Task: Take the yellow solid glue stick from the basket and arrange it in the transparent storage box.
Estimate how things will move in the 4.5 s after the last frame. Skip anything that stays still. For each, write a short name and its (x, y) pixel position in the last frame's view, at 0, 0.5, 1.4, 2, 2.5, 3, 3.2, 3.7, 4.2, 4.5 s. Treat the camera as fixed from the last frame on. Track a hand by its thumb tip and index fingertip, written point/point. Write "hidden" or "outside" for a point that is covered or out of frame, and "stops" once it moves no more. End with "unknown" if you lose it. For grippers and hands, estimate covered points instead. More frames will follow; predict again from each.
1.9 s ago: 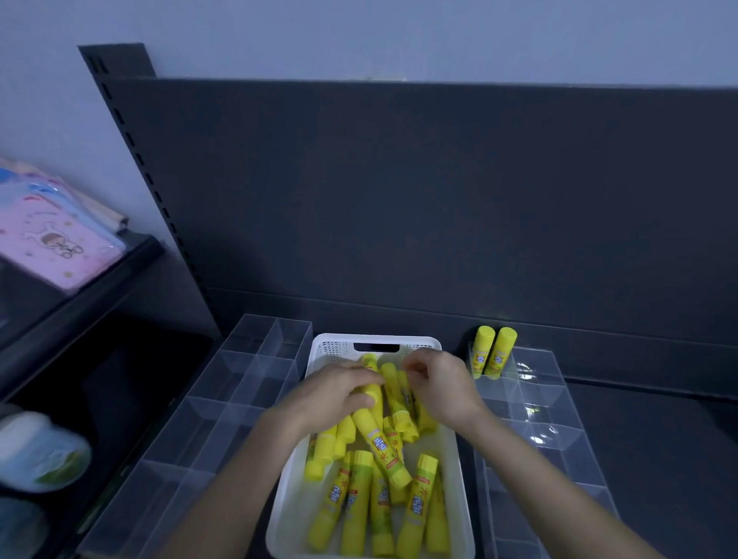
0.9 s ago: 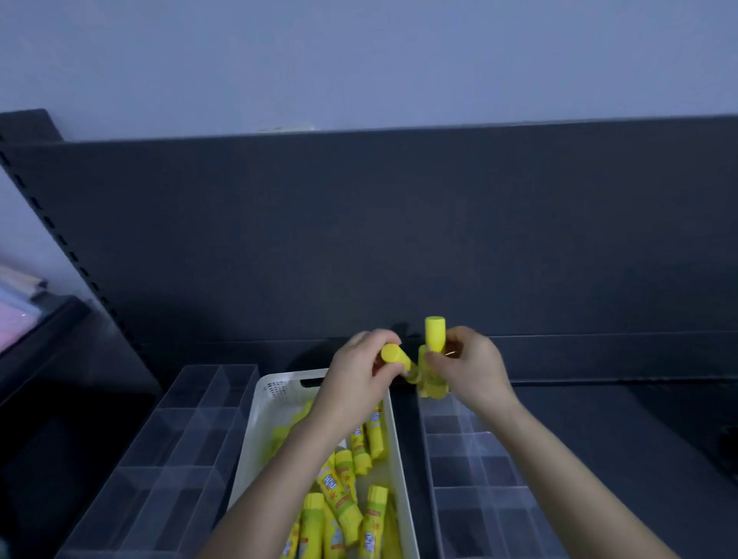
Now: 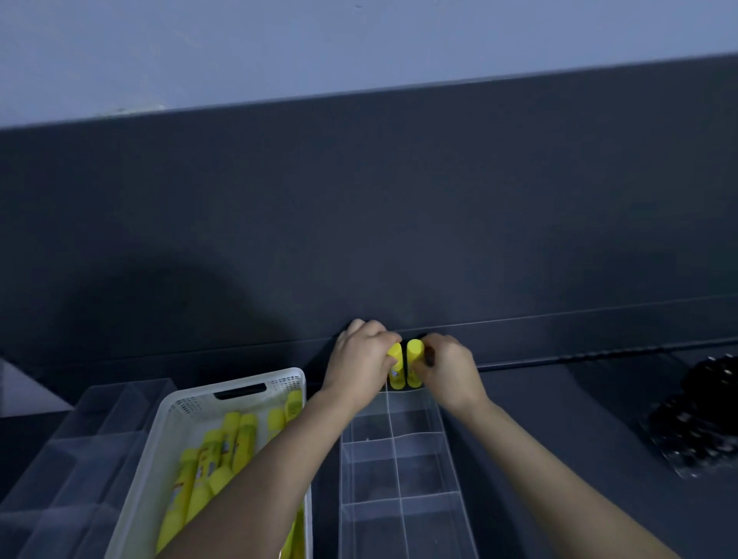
yellow glue stick: hidden hidden (205, 483) (223, 451) (281, 382) (347, 396) (352, 403) (347, 412) stops
yellow glue stick: hidden hidden (211, 497) (257, 435) (344, 374) (373, 394) (370, 401) (364, 409) stops
left hand: (394, 354)/(399, 329) (380, 350)/(375, 329) (200, 445)/(208, 427) (225, 495)/(226, 427) (289, 380)/(281, 367) (353, 394)/(354, 371) (358, 399)/(364, 370) (319, 397)/(317, 367) (180, 484)/(194, 467) (183, 481)/(204, 453)
right hand: (422, 358)/(421, 356) (414, 346)/(417, 322) (221, 502)/(228, 503) (260, 420)/(264, 404) (349, 360)/(353, 348) (384, 394)/(381, 389) (383, 395)/(375, 391) (358, 390)/(356, 358) (246, 442)/(241, 435) (248, 445)/(248, 445)

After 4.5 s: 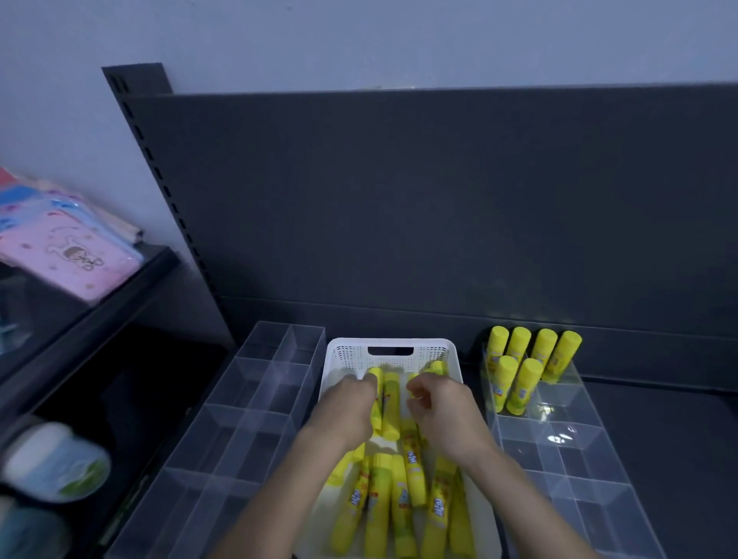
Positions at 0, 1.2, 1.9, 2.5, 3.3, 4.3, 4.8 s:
yellow glue stick: (375, 398) (401, 365) (558, 336) (568, 358) (557, 391) (556, 383) (556, 383)
yellow glue stick: hidden (445, 346) (617, 334) (596, 377) (578, 392) stops
left hand: (349, 414)/(364, 395) (390, 339)/(396, 322) (571, 341)/(562, 336) (563, 364)/(569, 344) (563, 393)/(560, 366) (362, 413)/(358, 389) (369, 412)/(366, 391)
right hand: (414, 395)/(412, 396) (449, 346)/(455, 332) (639, 322)/(642, 305) (612, 371)/(610, 367) (597, 387)/(583, 376) (430, 387)/(422, 366) (434, 379)/(422, 370)

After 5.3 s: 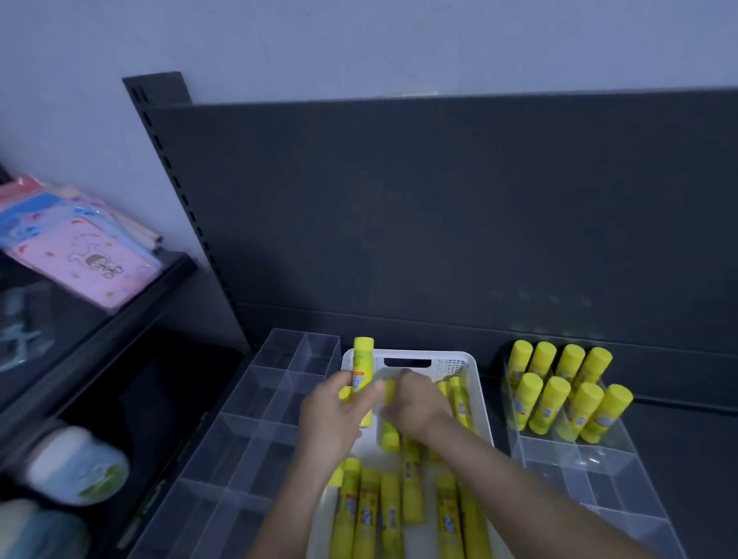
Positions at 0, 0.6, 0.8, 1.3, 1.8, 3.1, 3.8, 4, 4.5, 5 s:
yellow glue stick: (362, 375) (458, 352) (526, 385) (553, 449) (549, 453) (557, 451) stops
yellow glue stick: (390, 415) (512, 382) (585, 408) (582, 447) (573, 455) stops
yellow glue stick: (344, 398) (411, 384) (475, 391) (540, 420) (518, 411) (370, 400) (625, 421) (688, 448) (623, 460) (604, 454)
yellow glue stick: hidden hidden hidden hidden hidden (404, 471) (686, 424) (727, 444) (661, 465) (631, 460)
left hand: (382, 380)/(371, 395) (462, 376)/(442, 372) (507, 406)/(510, 384) (552, 441)/(552, 414) (543, 434)/(539, 397) (378, 391)/(374, 378) (616, 418)/(629, 389) (677, 444)/(696, 421) (634, 453)/(635, 422) (624, 433)/(624, 398)
right hand: (388, 405)/(395, 392) (503, 373)/(519, 385) (579, 405)/(590, 402) (585, 445)/(581, 428) (583, 449)/(567, 420) (403, 477)/(415, 478) (675, 415)/(702, 399) (722, 431)/outside (662, 459)/(660, 441) (662, 449)/(646, 399)

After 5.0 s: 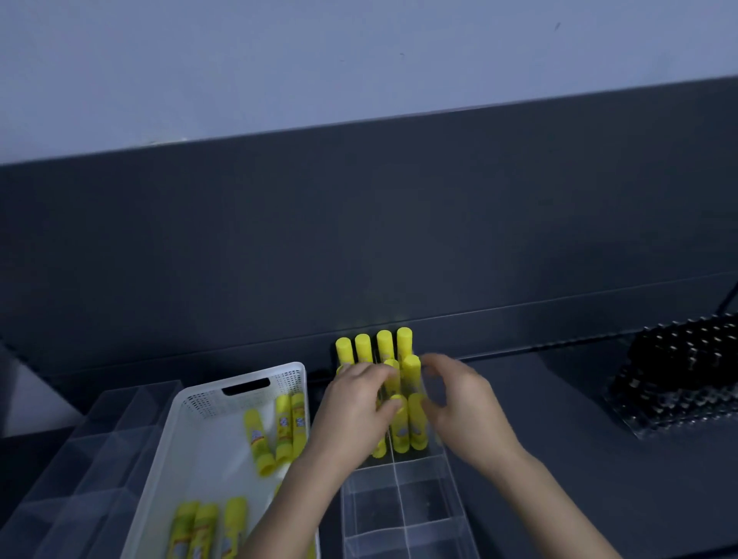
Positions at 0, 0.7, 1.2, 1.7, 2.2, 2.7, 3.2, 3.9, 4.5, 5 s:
yellow glue stick: hidden hidden (209, 417) (197, 414) (291, 438) (363, 472) (356, 490) (350, 500) stops
yellow glue stick: hidden (282, 428) (282, 412) (258, 414) (334, 416) (391, 475) (383, 485) (375, 496) stops
yellow glue stick: (259, 441) (227, 429) (201, 420) (192, 431) (269, 437) (343, 448) (354, 444) (320, 449) (174, 485) (200, 459)
yellow glue stick: (234, 527) (234, 527) (234, 527) (234, 527) (234, 527) (234, 527) (234, 527) (234, 527) (225, 539) (263, 471)
left hand: (401, 395)/(400, 366) (279, 427)/(255, 400) (232, 422)/(203, 422) (224, 409)/(224, 409) (319, 434)/(302, 420) (370, 464)/(367, 462) (375, 466)/(374, 434) (342, 475)/(320, 466) (179, 483)/(169, 513) (205, 454)/(201, 461)
right hand: (426, 398)/(413, 362) (307, 402)/(289, 390) (278, 435)/(276, 427) (273, 403)/(277, 402) (332, 395)/(341, 401) (386, 459)/(384, 448) (384, 462)/(369, 451) (376, 452)/(367, 406) (217, 547)/(232, 558) (249, 492)/(258, 491)

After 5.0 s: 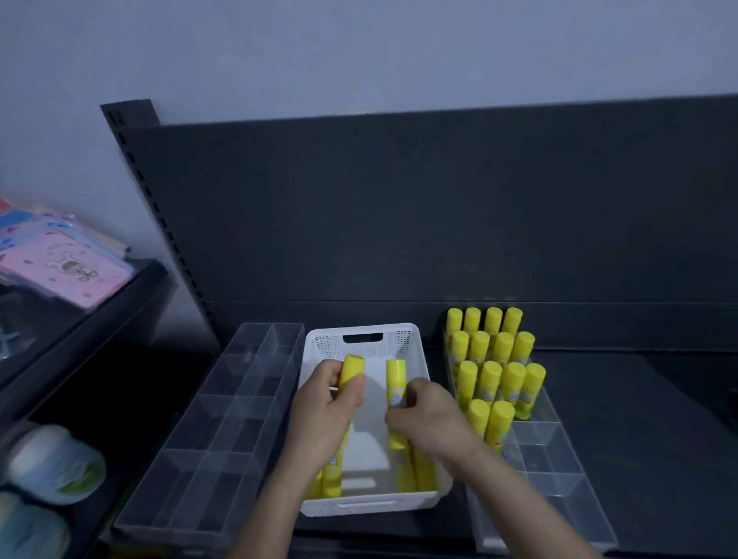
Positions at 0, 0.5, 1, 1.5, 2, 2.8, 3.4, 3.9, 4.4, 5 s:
yellow glue stick: (349, 380) (528, 396) (549, 410) (530, 430) stops
yellow glue stick: (397, 401) (575, 396) (561, 422) (557, 431) stops
yellow glue stick: (333, 473) (333, 473) (333, 473) (333, 473) (337, 453) (343, 421) (375, 400) (461, 401) (496, 427) (503, 466)
yellow glue stick: (315, 484) (315, 484) (315, 484) (315, 484) (315, 484) (338, 449) (357, 421) (435, 432) (454, 464) (466, 432)
yellow glue stick: (404, 467) (404, 467) (404, 467) (404, 467) (404, 467) (370, 446) (427, 392) (522, 395) (553, 399) (565, 437)
yellow glue stick: (424, 469) (424, 469) (424, 469) (424, 469) (424, 469) (438, 439) (450, 413) (560, 440) (621, 451) (639, 460)
left hand: (358, 375)/(356, 380) (542, 379)/(540, 357) (551, 404)/(561, 383) (532, 419)/(538, 392) (417, 393)/(409, 374) (347, 431)/(336, 403) (385, 373)/(368, 384) (480, 406)/(463, 380) (503, 455)/(479, 425) (470, 468)/(470, 431)
right hand: (389, 414)/(399, 413) (558, 399)/(575, 351) (550, 423)/(552, 387) (554, 423)/(538, 395) (459, 387)/(450, 369) (374, 464)/(385, 436) (411, 386)/(415, 387) (509, 400)/(507, 367) (558, 404)/(550, 399) (567, 428)/(578, 414)

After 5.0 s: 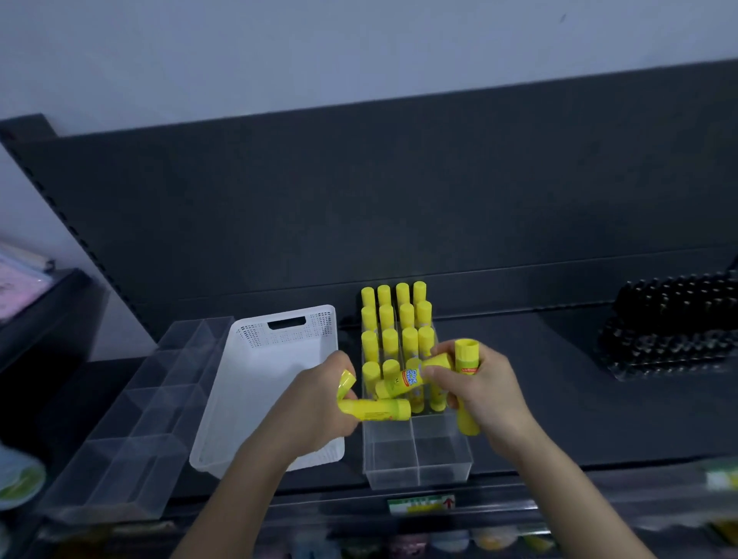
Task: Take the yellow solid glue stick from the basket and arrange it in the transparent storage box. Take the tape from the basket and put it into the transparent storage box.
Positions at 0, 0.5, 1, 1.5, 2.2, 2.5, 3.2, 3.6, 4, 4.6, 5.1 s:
white plastic basket: (273, 388) (273, 388) (273, 388) (273, 388) (273, 388) (273, 388) (273, 388) (273, 388) (273, 388) (264, 390) (283, 321)
yellow glue stick: (375, 409) (373, 420) (376, 433) stops
yellow glue stick: (345, 385) (365, 391) (366, 409) (361, 384) (416, 386) (427, 409) (429, 425) (423, 421) (423, 421) (423, 421) hidden
yellow glue stick: (413, 376) (403, 422) (396, 431) stops
yellow glue stick: (467, 386) (430, 398) (414, 402) (445, 406) (483, 396) (472, 397) (449, 423) (443, 422) (443, 422) (443, 422) hidden
left hand: (353, 416)/(351, 385) (385, 416)/(374, 386) (386, 429)/(381, 403) (373, 378)/(374, 388) (419, 395)/(414, 368) (433, 407)/(434, 379) (437, 429)/(437, 395) (387, 384)/(378, 364) (257, 395)/(252, 376) (200, 410)/(216, 406) (230, 347)/(225, 338)
right hand: (423, 371)/(432, 358) (406, 419)/(406, 405) (393, 437)/(391, 411) (425, 404)/(421, 393) (472, 393)/(481, 379) (461, 403)/(470, 388) (450, 426)/(444, 409) (438, 383)/(434, 364) (322, 375)/(319, 357) (327, 387)/(318, 368) (358, 323)/(347, 297)

